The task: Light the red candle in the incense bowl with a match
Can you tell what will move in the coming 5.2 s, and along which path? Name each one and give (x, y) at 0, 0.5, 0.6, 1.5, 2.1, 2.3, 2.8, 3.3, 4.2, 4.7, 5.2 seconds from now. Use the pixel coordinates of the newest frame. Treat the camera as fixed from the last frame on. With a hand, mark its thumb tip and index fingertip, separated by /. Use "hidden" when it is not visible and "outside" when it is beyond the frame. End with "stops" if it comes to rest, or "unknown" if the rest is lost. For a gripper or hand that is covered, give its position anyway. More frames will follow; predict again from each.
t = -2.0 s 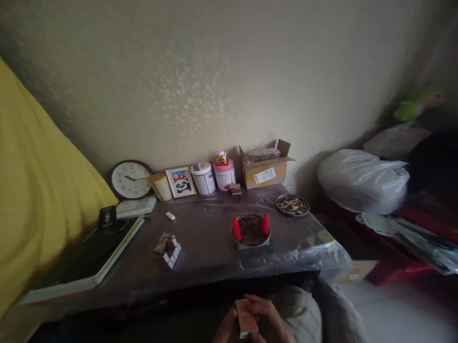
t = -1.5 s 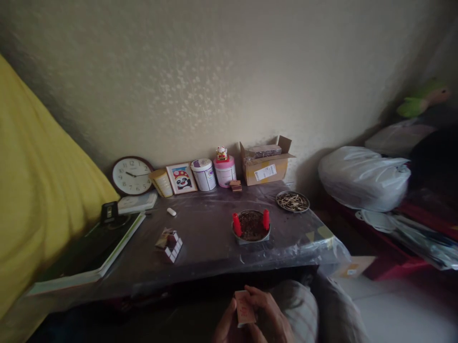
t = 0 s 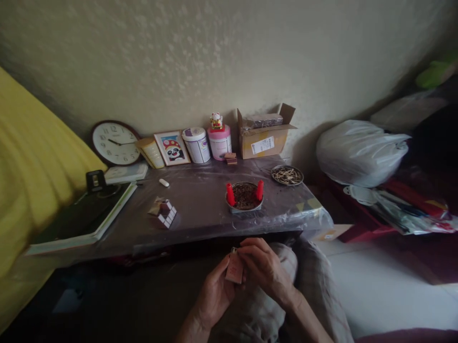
small brown matchbox: (235, 268) (235, 275) (234, 276) (235, 277) (233, 272) (233, 273) (231, 265) (236, 269) (226, 256) (232, 248) (235, 251)
left hand: (230, 257)/(239, 258) (232, 260)/(242, 265) (231, 261)/(241, 266) (232, 262)/(243, 255) (232, 256)/(239, 254) (234, 256)/(240, 258) (230, 252)/(234, 258) (239, 253)/(239, 262) (221, 244)/(225, 244) (227, 249)/(229, 239) (232, 254)/(234, 245)
right hand: (246, 254)/(238, 253) (243, 258)/(239, 266) (242, 259)/(241, 267) (247, 257)/(246, 269) (248, 254)/(242, 262) (247, 256)/(242, 260) (249, 252)/(242, 257) (248, 253)/(241, 259) (233, 267)/(228, 260) (243, 257)/(240, 251) (252, 252)/(248, 244)

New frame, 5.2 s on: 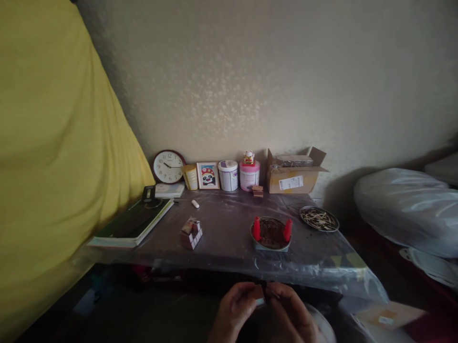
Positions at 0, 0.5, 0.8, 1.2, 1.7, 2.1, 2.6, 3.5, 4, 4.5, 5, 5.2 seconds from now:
small brown matchbox: (257, 294) (254, 297) (252, 296) (252, 298) (249, 296) (250, 295) (246, 289) (242, 286) (241, 284) (239, 284) (236, 282) (235, 282)
wooden match: hidden (266, 285) (262, 290) (261, 292) (261, 293) (261, 292) (288, 264) (287, 251) (281, 244) (275, 237) (269, 226) (266, 223)
left hand: (254, 298)/(256, 288) (251, 301)/(252, 288) (248, 297)/(251, 285) (248, 299)/(252, 287) (246, 296)/(250, 288) (245, 291)/(249, 285) (239, 290)/(241, 285) (233, 288)/(238, 284) (234, 285)/(237, 281) (232, 283)/(235, 280) (229, 282)/(233, 279) (227, 282)/(231, 280)
right hand: (277, 301)/(272, 290) (281, 299)/(279, 289) (275, 306)/(268, 295) (273, 312)/(264, 307) (271, 307)/(264, 306) (271, 310)/(261, 306) (298, 270)/(295, 273) (294, 255)/(292, 256) (287, 247)/(286, 248) (281, 240)/(282, 242) (275, 228)/(277, 231) (272, 226)/(273, 227)

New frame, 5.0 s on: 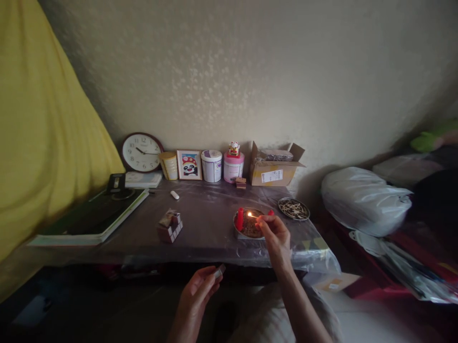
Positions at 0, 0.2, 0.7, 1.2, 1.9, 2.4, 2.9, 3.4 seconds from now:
wooden match: (253, 216) (251, 213) (247, 210) (246, 210) (246, 209) (249, 206) (300, 209) (311, 218)
right hand: (259, 219)/(261, 221) (256, 216)/(257, 218) (253, 213)/(252, 215) (251, 212)/(250, 214) (251, 212)/(251, 214) (255, 209)/(254, 212) (314, 207)/(315, 215) (322, 215)/(319, 220)

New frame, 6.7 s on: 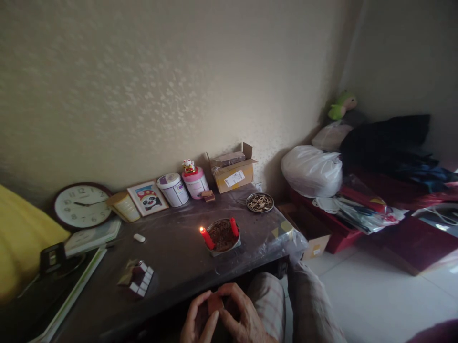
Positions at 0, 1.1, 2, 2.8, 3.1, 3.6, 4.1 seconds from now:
small brown matchbox: (215, 305) (214, 306) (210, 311) (210, 313) (209, 314) (206, 314) (206, 318)
right hand: (219, 310)/(216, 301) (220, 311)/(215, 304) (216, 316)/(211, 306) (214, 319)/(210, 311) (212, 314)/(208, 311) (208, 312)/(204, 309) (208, 316)/(205, 315)

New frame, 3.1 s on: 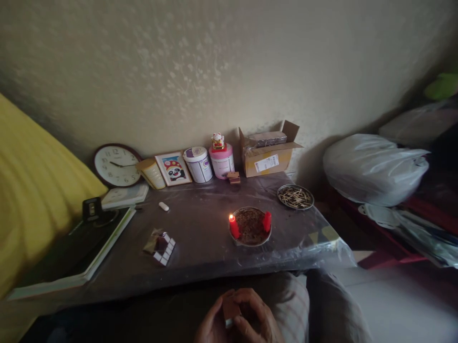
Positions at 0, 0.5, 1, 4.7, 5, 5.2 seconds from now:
small brown matchbox: (230, 312) (227, 310) (227, 314) hidden (229, 305) (234, 302)

